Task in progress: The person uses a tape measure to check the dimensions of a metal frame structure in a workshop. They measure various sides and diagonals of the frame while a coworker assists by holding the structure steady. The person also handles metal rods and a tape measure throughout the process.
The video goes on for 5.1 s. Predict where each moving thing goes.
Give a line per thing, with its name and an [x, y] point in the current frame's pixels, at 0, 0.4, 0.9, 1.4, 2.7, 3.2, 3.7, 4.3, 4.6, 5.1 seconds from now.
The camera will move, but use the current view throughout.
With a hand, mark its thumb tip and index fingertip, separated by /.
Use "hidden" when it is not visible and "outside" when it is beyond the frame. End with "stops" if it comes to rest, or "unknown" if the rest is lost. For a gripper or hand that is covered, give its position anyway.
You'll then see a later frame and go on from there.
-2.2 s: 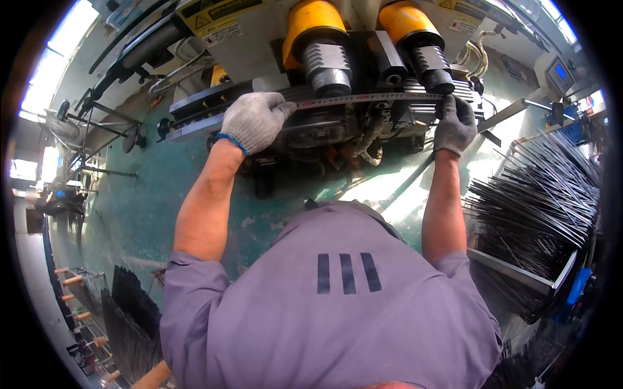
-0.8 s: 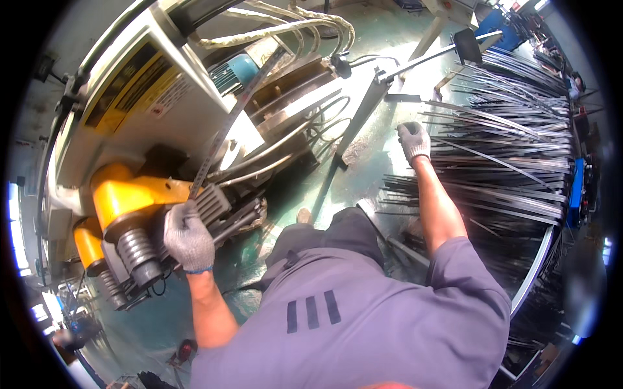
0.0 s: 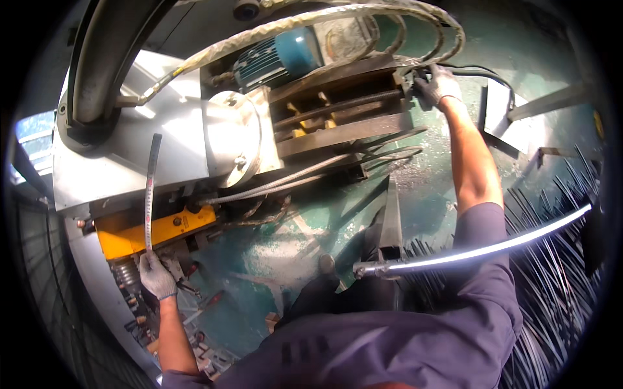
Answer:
green tape measure with steel blade: [149, 199] [157, 204] [162, 206] [172, 194] [151, 292] [142, 280] [138, 275] [138, 267] stops
left hand: [148, 251]/[153, 258] [149, 254]/[155, 261] [151, 252]/[160, 261] [158, 253]/[157, 254] [149, 293]/[149, 294] [135, 277]/[134, 278] [130, 273]/[130, 271] [128, 267]/[130, 261] stops
right hand: [418, 80]/[429, 68] [416, 76]/[417, 64] [418, 78]/[419, 73] [426, 196]/[436, 192] [157, 293]/[153, 285] [151, 285]/[151, 280] [150, 282]/[151, 278] stops

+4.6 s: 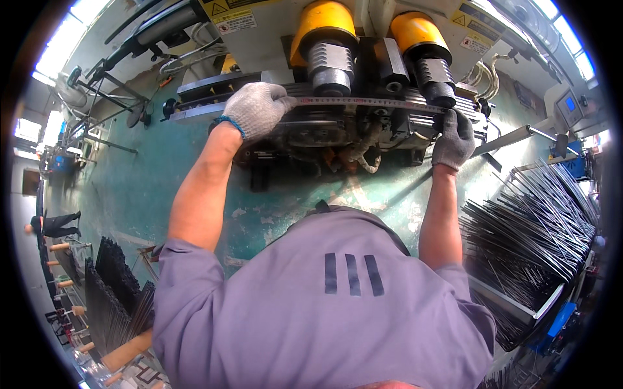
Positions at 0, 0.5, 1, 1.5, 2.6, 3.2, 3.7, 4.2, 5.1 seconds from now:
green tape measure with steel blade: [358, 101] [358, 101] [363, 99] [380, 93] [392, 200] [444, 299] [457, 360] [453, 381] outside
left hand: [292, 100]/[282, 101] [292, 100]/[282, 100] [276, 99]/[273, 98] [276, 103]/[280, 82] [337, 176]/[337, 172] [423, 269]/[416, 265] [462, 347]/[458, 339] [463, 371]/[462, 365] outside
right hand: [450, 113]/[449, 109] [446, 111]/[447, 108] [442, 109]/[442, 107] [436, 105]/[437, 104] [451, 229]/[454, 228] [465, 326]/[465, 323] [426, 387]/[425, 386] outside/[401, 388] outside

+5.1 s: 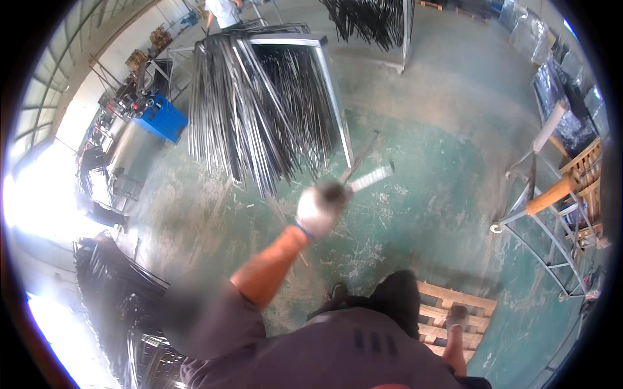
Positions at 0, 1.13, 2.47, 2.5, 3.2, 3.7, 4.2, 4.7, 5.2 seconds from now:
green tape measure with steel blade: [358, 185] [381, 56] [289, 24] [287, 24] [277, 24] [266, 9] [250, 17] [233, 27] [230, 28]
left hand: [347, 196]/[345, 196] [381, 58]/[380, 63] [290, 21]/[296, 25] [290, 21]/[295, 24] [277, 22]/[283, 24] [266, 6]/[271, 10] [249, 16]/[253, 17] [234, 26]/[237, 26] [232, 26]/[234, 26]
right hand: [446, 305]/[446, 306] [474, 147]/[475, 151] [298, 43]/[301, 45] [297, 43]/[299, 45] [295, 35]/[296, 36] [303, 34]/[305, 35] [276, 31]/[278, 32] [254, 34]/[255, 35] [241, 35]/[242, 36]

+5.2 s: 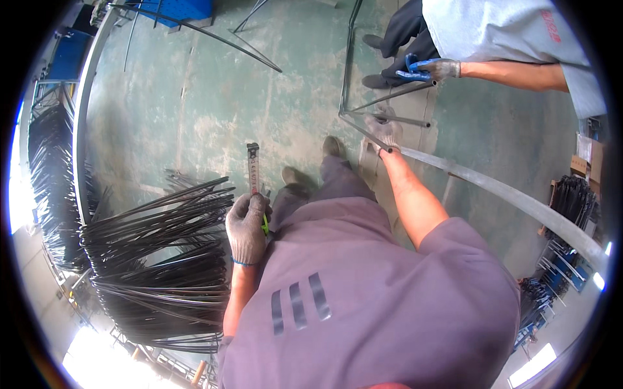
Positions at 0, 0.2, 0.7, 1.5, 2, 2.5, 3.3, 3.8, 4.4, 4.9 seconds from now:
green tape measure with steel blade: [256, 185] [262, 173] [247, 144] [259, 169] [258, 162] [261, 160] stops
U-shaped black metal tube: [347, 70] [346, 69] [344, 66] [343, 65] [340, 66] [342, 66] [329, 71] [336, 67] [329, 69] [322, 78]
left hand: [261, 197]/[270, 205] [265, 185]/[273, 193] [246, 153]/[254, 166] [257, 173]/[253, 176] [252, 169]/[249, 175] [255, 165]/[252, 170] [253, 172]/[250, 178] stops
right hand: [367, 115]/[376, 111] [374, 111]/[378, 113] [385, 117]/[387, 117] [388, 118]/[390, 118] [391, 118]/[394, 117] [398, 124]/[402, 119] [348, 120]/[351, 128] [406, 116]/[416, 118] [342, 118]/[346, 125] [334, 128]/[339, 134]

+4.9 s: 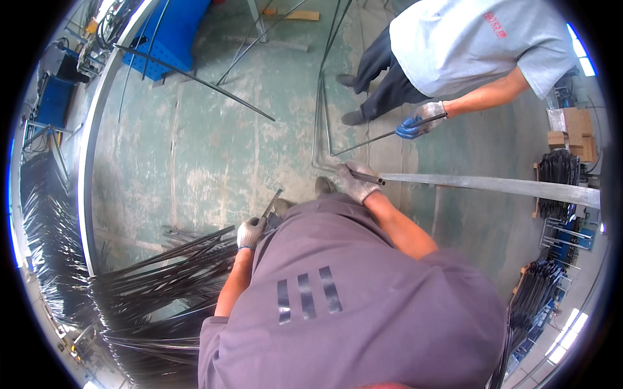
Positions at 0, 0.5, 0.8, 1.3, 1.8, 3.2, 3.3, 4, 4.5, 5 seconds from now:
right hand: [337, 166]/[341, 171] [370, 156]/[369, 165] [396, 161]/[394, 169] [390, 155]/[394, 157] [391, 158]/[399, 160] [377, 161]/[383, 162] [379, 164]/[386, 164] [384, 163]/[389, 163] [376, 166]/[381, 167] [372, 167]/[377, 170]

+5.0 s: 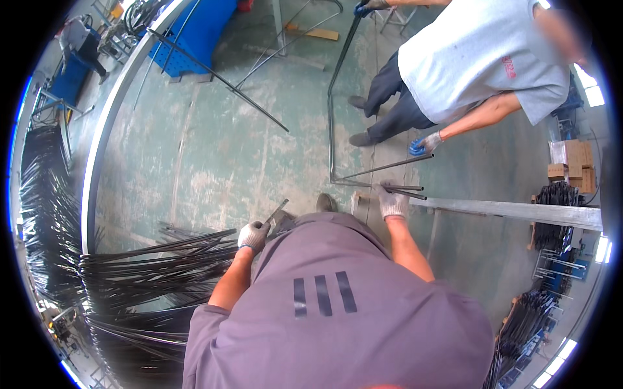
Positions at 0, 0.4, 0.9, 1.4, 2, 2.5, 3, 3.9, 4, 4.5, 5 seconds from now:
green tape measure with steel blade: [272, 217] [272, 217] [270, 225] [261, 227] [261, 226] [281, 161] [257, 217] [246, 220] [244, 218] [239, 213] [249, 225]
U-shaped black metal tube: [331, 138] [330, 139] [332, 139] [334, 138] [330, 144] [322, 139] [323, 132] [301, 138] [301, 140] [301, 141] [306, 131]
left hand: [267, 224]/[264, 230] [268, 223]/[264, 230] [270, 227]/[265, 234] [272, 224]/[269, 232] [273, 224]/[269, 231] [292, 164]/[287, 172] [272, 212]/[267, 203] [237, 210]/[241, 214] [234, 207]/[236, 214] [226, 201]/[231, 210] [239, 212]/[243, 217]
right hand: [376, 185]/[380, 189] [369, 192]/[376, 189] [374, 190]/[379, 190] [373, 189]/[376, 193] [363, 191]/[374, 179] [315, 193]/[314, 183] [277, 211]/[270, 206] [302, 199]/[303, 197] [305, 197]/[305, 197] [297, 190]/[297, 191] [312, 195]/[310, 196]

